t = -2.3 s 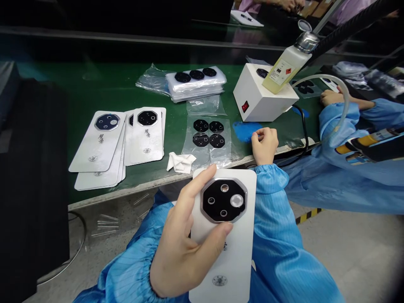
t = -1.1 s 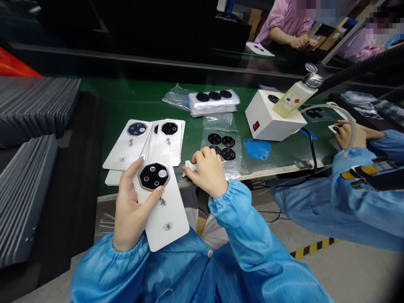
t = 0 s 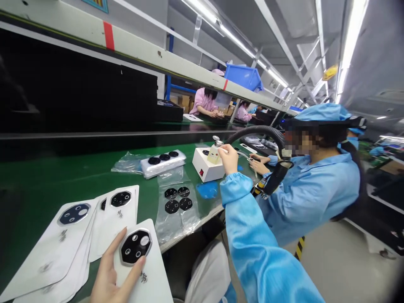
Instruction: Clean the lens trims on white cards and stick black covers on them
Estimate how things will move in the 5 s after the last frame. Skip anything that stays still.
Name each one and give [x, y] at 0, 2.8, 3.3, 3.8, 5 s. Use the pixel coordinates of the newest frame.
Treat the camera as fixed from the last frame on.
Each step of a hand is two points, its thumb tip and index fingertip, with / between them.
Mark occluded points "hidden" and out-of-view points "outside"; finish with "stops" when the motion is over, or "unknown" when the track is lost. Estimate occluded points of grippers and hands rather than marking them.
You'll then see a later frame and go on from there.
white card with octagonal lens trim: [143, 276] hidden hidden [157, 258] hidden
small white cleaning cloth: [219, 147] [195, 195] [201, 196] [202, 203] [217, 172]
right hand: [218, 147]/[218, 150] [190, 196]/[191, 190] [198, 195]/[199, 186] [199, 194]/[197, 194] [211, 169]/[210, 173]

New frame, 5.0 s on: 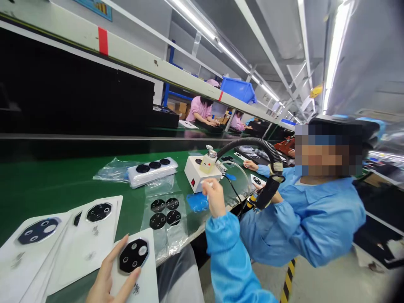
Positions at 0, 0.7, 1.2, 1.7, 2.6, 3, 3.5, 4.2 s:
small white cleaning cloth: [207, 185] [214, 151] [212, 151] [204, 162] [169, 298] [167, 298] [167, 299] outside
right hand: [203, 181]/[201, 185] [211, 146]/[213, 145] [210, 147]/[212, 147] [199, 161]/[201, 162] [165, 294]/[155, 296] [162, 294]/[155, 297] [162, 292]/[156, 297] outside

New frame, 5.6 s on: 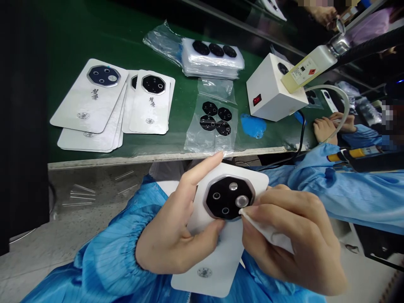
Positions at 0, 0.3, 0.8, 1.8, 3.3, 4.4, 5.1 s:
white card with octagonal lens trim: [216, 231] [215, 233] [213, 229] [210, 223] [212, 221] stops
small white cleaning cloth: [268, 233] [263, 231] [245, 218] [259, 222] [247, 219] [241, 227] [255, 232]
right hand: [246, 212]/[249, 217] [242, 210]/[243, 214] [233, 203]/[230, 202] [242, 203]/[240, 208] [232, 201]/[232, 201] [228, 211]/[224, 205] [230, 211]/[229, 217]

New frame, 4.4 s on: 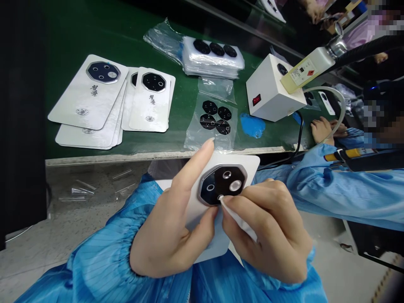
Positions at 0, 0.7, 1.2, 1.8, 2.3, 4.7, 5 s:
white card with octagonal lens trim: [215, 215] [215, 215] [216, 236] [212, 217] [223, 206] [200, 221] [155, 184]
small white cleaning cloth: [241, 223] [253, 226] [249, 225] [244, 223] [232, 210] hidden [222, 170]
left hand: [210, 210]/[207, 145] [210, 215]/[207, 148] [211, 220]/[202, 139] [212, 218]/[202, 150] [210, 209]/[219, 161] [204, 210]/[188, 137] [158, 172]/[112, 113]
right hand: [227, 207]/[224, 202] [230, 207]/[229, 213] unknown

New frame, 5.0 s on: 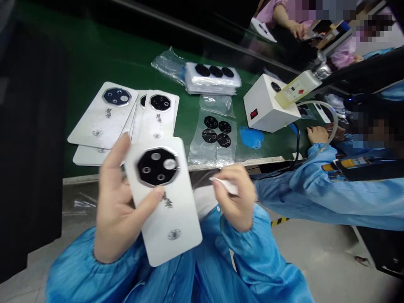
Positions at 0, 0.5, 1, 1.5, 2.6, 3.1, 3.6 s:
white card with octagonal lens trim: [165, 200] [182, 207] [204, 236] [202, 233] [203, 240] [204, 223] [205, 220]
small white cleaning cloth: [226, 185] [204, 153] stops
round black lens cover: [224, 140] [224, 140] [225, 139] [225, 138] [229, 143] [271, 180] [234, 249]
left hand: [168, 188]/[130, 139] [182, 188]/[148, 137] [206, 221]/[185, 154] [207, 218]/[183, 152] [206, 219]/[182, 152] [204, 211]/[182, 151] [204, 210]/[180, 152]
right hand: [215, 182]/[212, 182] [221, 141]/[223, 136] [224, 145]/[227, 136] [224, 145]/[228, 133] [229, 148]/[233, 138] [265, 216]/[272, 161] [228, 278]/[243, 218]

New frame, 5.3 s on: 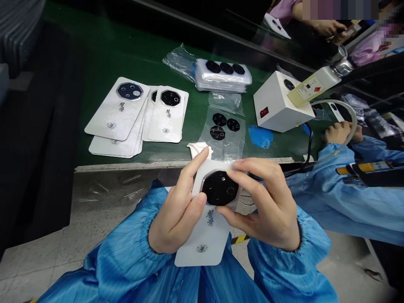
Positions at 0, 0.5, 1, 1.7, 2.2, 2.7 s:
right hand: [218, 207]/[228, 176] [217, 206]/[227, 178] [217, 208]/[226, 181] [216, 211]/[223, 180] [216, 210]/[219, 178] [210, 209]/[216, 176]

